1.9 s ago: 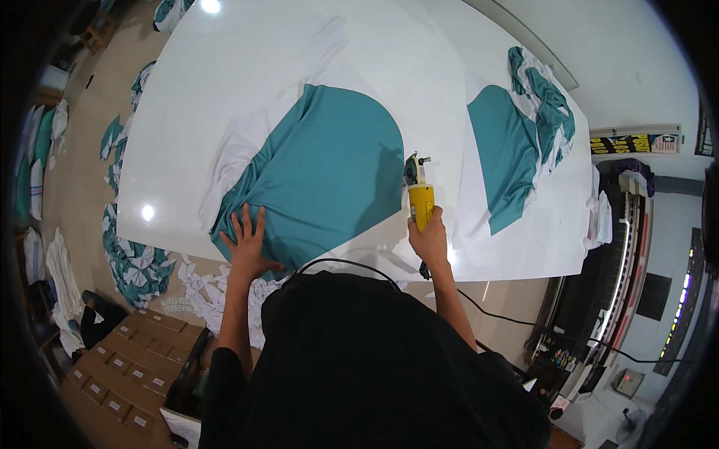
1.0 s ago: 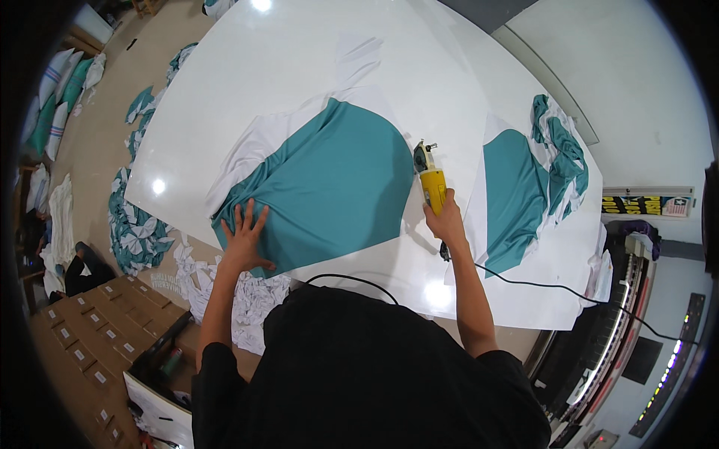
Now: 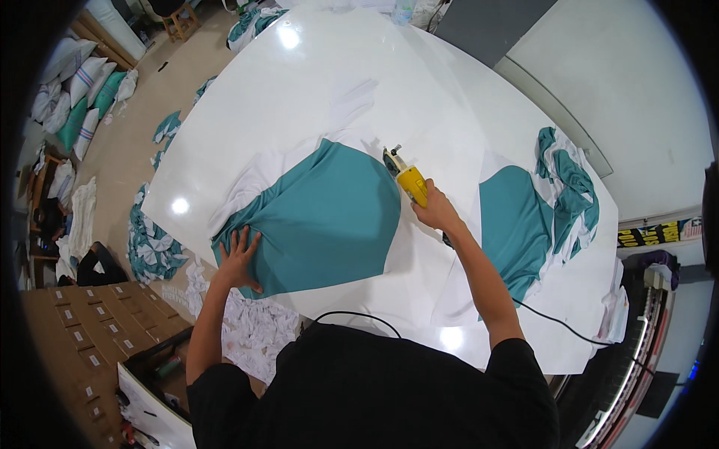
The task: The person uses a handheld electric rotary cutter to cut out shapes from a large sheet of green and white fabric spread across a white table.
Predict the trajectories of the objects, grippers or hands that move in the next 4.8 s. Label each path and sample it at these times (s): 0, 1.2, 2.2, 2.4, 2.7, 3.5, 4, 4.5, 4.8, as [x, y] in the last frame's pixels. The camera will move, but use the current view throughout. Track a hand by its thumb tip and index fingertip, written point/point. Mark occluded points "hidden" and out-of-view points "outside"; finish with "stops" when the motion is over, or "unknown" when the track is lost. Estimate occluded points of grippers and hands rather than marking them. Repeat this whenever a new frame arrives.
yellow electric rotary cutter: [411, 183] [429, 244] [399, 273] [398, 266] [396, 253] [379, 220] [364, 195] [405, 184] [470, 244]
teal fabric sleeve panel: [320, 219] [300, 244] [301, 248] [301, 249] [300, 249] [299, 245] [300, 243] [303, 234] [356, 228]
left hand: [256, 296]/[257, 233] [315, 311]/[312, 259] [336, 302]/[320, 249] unknown
right hand: [415, 204]/[427, 187] [427, 266]/[442, 250] [398, 295]/[414, 277] [397, 289]/[414, 270] [398, 277]/[413, 257] [386, 242]/[396, 222] [368, 218]/[382, 198] [397, 202]/[413, 197] [458, 256]/[470, 256]

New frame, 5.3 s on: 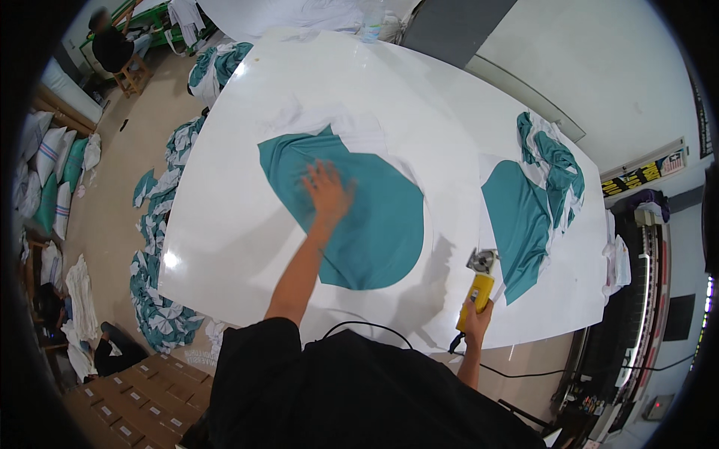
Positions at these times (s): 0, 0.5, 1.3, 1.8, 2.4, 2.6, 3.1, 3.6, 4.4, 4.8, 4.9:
yellow electric rotary cutter: [479, 290] [437, 304] [413, 326] [410, 323] [401, 282] [396, 265] [382, 214] [374, 177] [371, 153] [410, 189] [421, 204]
teal fabric sleeve panel: [354, 211] [327, 241] [324, 258] [323, 260] [321, 258] [320, 257] [316, 252] [312, 246] [308, 247] [270, 233] [286, 226]
left hand: [357, 186]/[331, 164] [336, 321]/[339, 268] [317, 336]/[324, 280] [319, 337]/[324, 281] unknown
right hand: [469, 300]/[478, 297] [434, 322]/[451, 307] [411, 346]/[426, 334] [406, 343]/[424, 326] [398, 303]/[415, 287] [395, 286]/[411, 272] [383, 236]/[399, 221] [372, 198]/[390, 183] [367, 168]/[388, 159] [406, 205]/[419, 202] [417, 219]/[427, 216]

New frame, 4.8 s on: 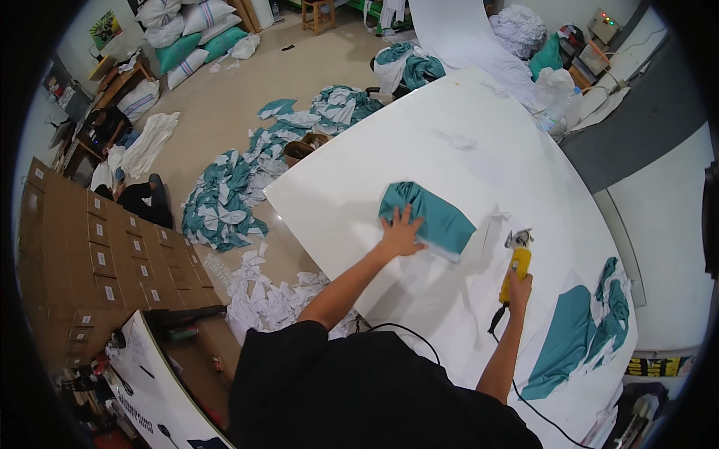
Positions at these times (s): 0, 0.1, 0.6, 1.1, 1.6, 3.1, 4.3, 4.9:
yellow electric rotary cutter: [518, 262] [520, 277] [516, 361] [502, 403] [509, 418] [532, 408] [544, 333] [510, 381]
teal fabric sleeve panel: [427, 219] [434, 224] [290, 99] hidden hidden hidden hidden hidden
teal fabric sleeve panel with white margins: [564, 337] [564, 337] [564, 337] [564, 337] [564, 337] [532, 268] [517, 275] [509, 284]
white fabric offcut: [489, 241] [489, 241] [489, 241] [513, 265] hidden hidden hidden hidden
left hand: [415, 241]/[417, 221] [417, 252]/[420, 236] [374, 166]/[366, 142] [490, 290]/[499, 265] [466, 373]/[471, 373] [469, 295]/[480, 257] [428, 302]/[425, 259] [415, 304]/[418, 259]
right hand: [510, 271]/[517, 275] [511, 286]/[517, 290] [507, 366]/[508, 370] [491, 408]/[491, 412] [500, 420]/[499, 424] [531, 408]/[523, 410] [538, 337]/[538, 340] [501, 387]/[508, 388]

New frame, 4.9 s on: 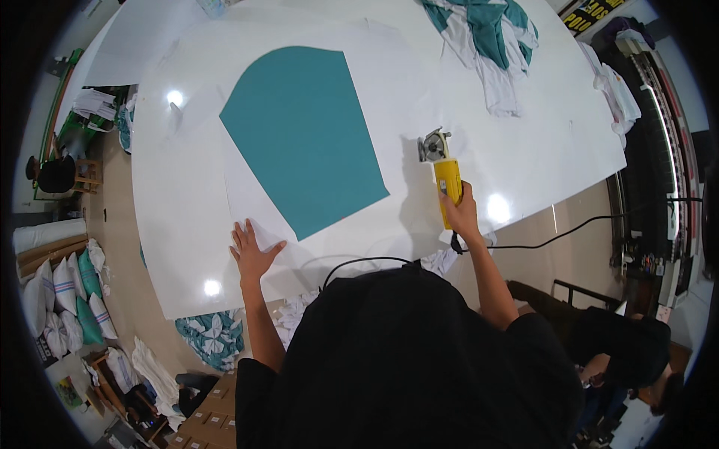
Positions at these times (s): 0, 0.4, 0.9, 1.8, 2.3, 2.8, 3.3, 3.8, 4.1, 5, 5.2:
yellow electric rotary cutter: [447, 178] [436, 236] [427, 217] [420, 208] [415, 199] [401, 163] [388, 124] [376, 88] [370, 71] [378, 46] [403, 74]
teal fabric sleeve panel with white margins: [306, 137] [308, 140] [307, 140] [305, 141] [304, 142] [304, 142] [305, 135] [304, 135] [303, 134] [277, 181] [272, 179]
right hand: [443, 195]/[457, 183] [439, 257]/[453, 234] [430, 240]/[445, 217] [424, 232]/[440, 207] [416, 221]/[433, 201] [401, 186]/[418, 168] [390, 147]/[405, 137] [377, 109]/[394, 98] [369, 88]/[387, 78] [374, 59]/[392, 51] [402, 89]/[418, 79]

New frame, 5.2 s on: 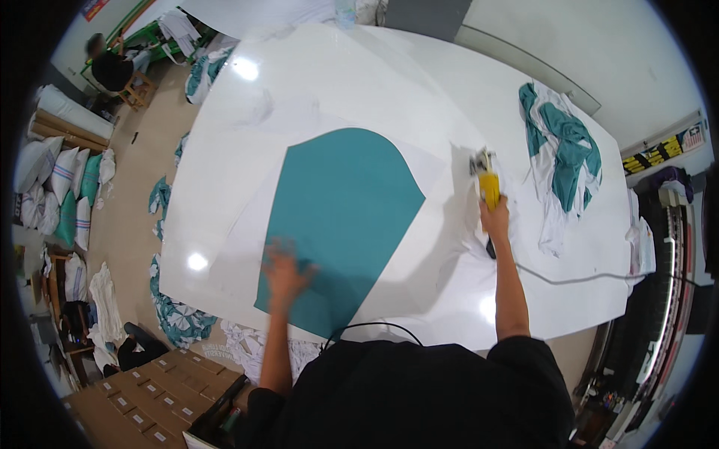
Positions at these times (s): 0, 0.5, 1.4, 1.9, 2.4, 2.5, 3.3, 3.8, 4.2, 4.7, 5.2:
yellow electric rotary cutter: [489, 186] [449, 296] [417, 314] [414, 305] [414, 280] [415, 274] [417, 229] [410, 205] [401, 189] [385, 173] [362, 164]
teal fabric sleeve panel with white margins: [335, 224] [330, 244] hidden hidden [322, 253] stops
left hand: [313, 273]/[285, 240] [305, 326]/[291, 272] unknown
right hand: [483, 201]/[498, 196] [448, 317]/[465, 299] [411, 334]/[432, 319] [407, 325]/[427, 314] [408, 300]/[425, 291] [408, 295]/[426, 286] [417, 251]/[432, 238] [418, 228]/[428, 210] [412, 211]/[418, 191] [400, 192]/[401, 171] [380, 181]/[378, 160]

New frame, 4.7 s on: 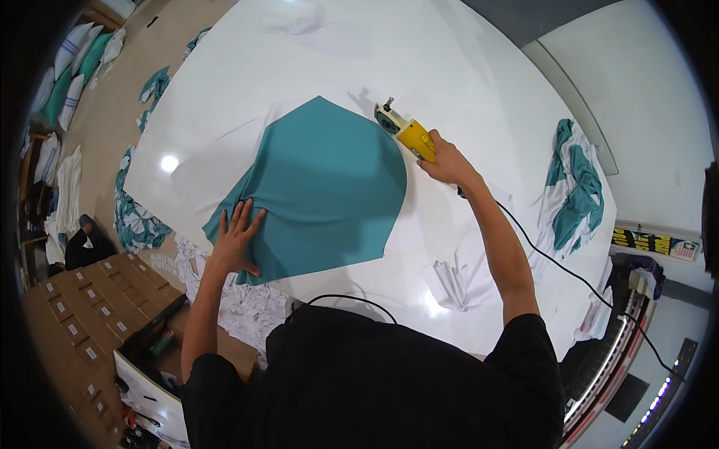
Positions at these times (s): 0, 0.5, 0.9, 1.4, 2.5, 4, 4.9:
yellow electric rotary cutter: [413, 137] [394, 118] [376, 109] [350, 96] [505, 284] [379, 304] [376, 270]
teal fabric sleeve panel with white margins: [319, 191] [317, 191] [317, 192] [316, 192] [403, 179] [310, 165] hidden
right hand: [422, 163]/[430, 143] [407, 143]/[412, 122] [387, 130]/[393, 110] [364, 120]/[370, 98] [493, 293]/[501, 291] [370, 321]/[391, 312] [363, 289]/[386, 283]

